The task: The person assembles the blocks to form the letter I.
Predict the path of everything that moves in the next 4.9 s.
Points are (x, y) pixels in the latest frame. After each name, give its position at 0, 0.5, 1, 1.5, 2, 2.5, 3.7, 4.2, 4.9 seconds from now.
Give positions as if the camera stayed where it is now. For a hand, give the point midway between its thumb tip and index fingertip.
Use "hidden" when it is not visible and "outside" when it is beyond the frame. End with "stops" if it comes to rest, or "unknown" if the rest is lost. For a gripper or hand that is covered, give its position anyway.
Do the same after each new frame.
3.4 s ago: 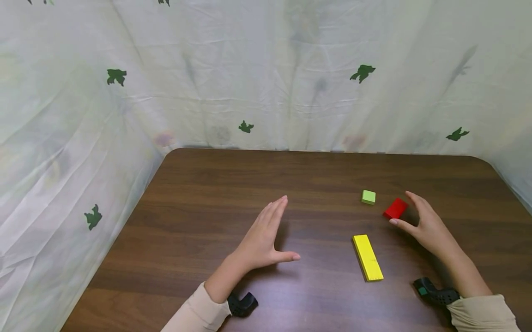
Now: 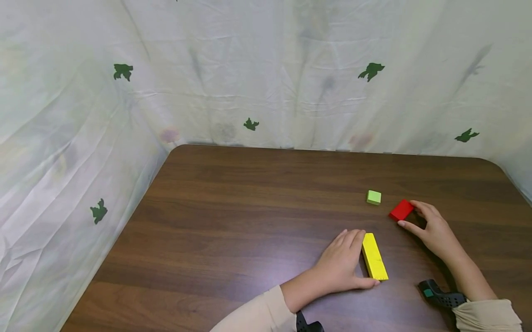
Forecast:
long yellow block: (375, 256) (370, 247) (353, 240) (324, 234) (309, 233) hidden (301, 237) stops
left hand: (364, 255) (359, 248) (341, 240) (313, 234) (299, 233) unknown

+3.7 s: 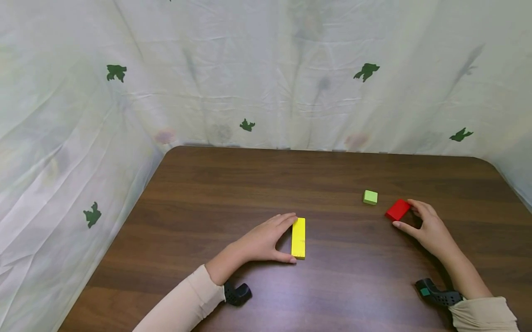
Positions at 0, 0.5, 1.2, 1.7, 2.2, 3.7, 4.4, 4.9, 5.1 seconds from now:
red rectangular block: (397, 210) (397, 210) (390, 207) (374, 213) (353, 222) (315, 260) (306, 277) stops
right hand: (394, 211) (394, 212) (386, 211) (370, 217) (350, 226) (310, 263) (300, 277) stops

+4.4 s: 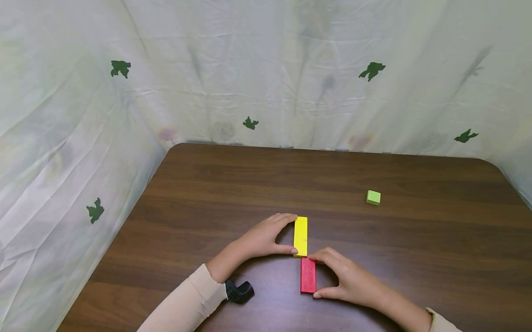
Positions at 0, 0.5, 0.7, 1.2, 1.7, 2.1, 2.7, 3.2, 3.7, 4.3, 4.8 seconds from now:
right hand: (302, 276) (299, 277) (299, 278) (299, 279) (297, 278) (295, 275) (294, 273) (304, 256) (334, 216) (361, 196) (365, 196)

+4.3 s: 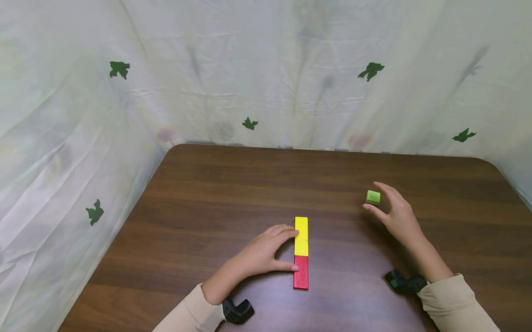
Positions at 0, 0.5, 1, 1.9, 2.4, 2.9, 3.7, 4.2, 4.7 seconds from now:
small light green cube: (373, 197) (373, 197) (372, 196) (359, 188) (345, 187) (328, 189) (307, 198) (302, 204) (302, 204)
right hand: (361, 195) (364, 195) (366, 196) (352, 189) (338, 188) (320, 190) (300, 199) (295, 203) (295, 204)

